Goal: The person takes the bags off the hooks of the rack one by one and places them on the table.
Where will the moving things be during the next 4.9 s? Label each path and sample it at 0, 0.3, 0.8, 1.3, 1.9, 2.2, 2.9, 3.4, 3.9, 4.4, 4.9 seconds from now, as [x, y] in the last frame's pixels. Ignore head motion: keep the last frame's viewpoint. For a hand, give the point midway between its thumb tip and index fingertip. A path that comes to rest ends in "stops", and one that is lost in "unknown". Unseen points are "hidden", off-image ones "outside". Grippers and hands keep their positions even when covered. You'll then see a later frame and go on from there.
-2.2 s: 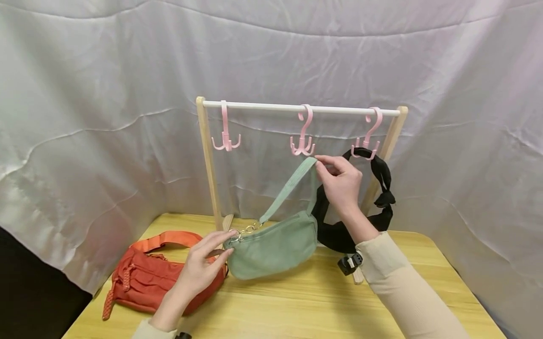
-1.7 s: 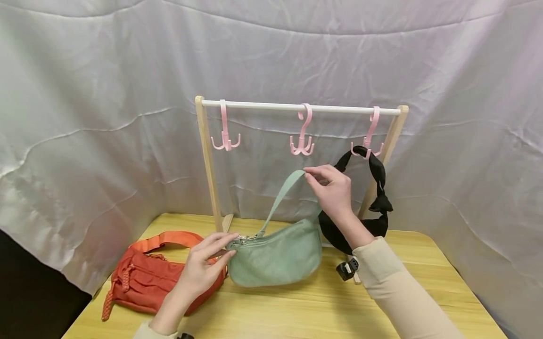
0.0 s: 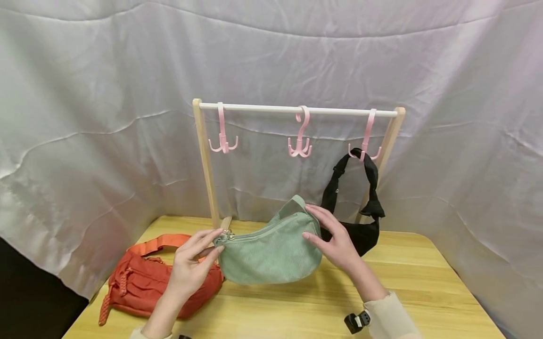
mint green shoulder bag: [271, 252] [272, 258] [274, 268] [275, 273] [273, 277] [273, 280] [276, 281] stops
left hand: [224, 240] [225, 240] [230, 237] [234, 236] [238, 238] [239, 239] [243, 245] [243, 246] [242, 245] [244, 243] [244, 237]
right hand: [307, 221] [307, 227] [311, 239] [309, 245] [306, 250] [305, 253] [306, 256] [307, 259] [308, 257] [307, 254] [308, 245]

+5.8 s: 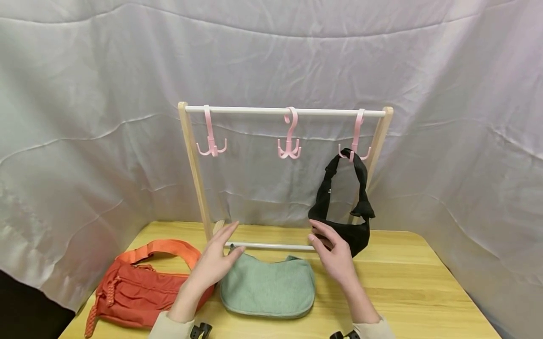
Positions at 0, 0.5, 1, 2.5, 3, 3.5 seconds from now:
left hand: [243, 233] [249, 229] [265, 228] [296, 191] [309, 178] [317, 170]
right hand: [311, 228] [321, 223] [334, 220] [378, 168] [381, 148] [366, 137]

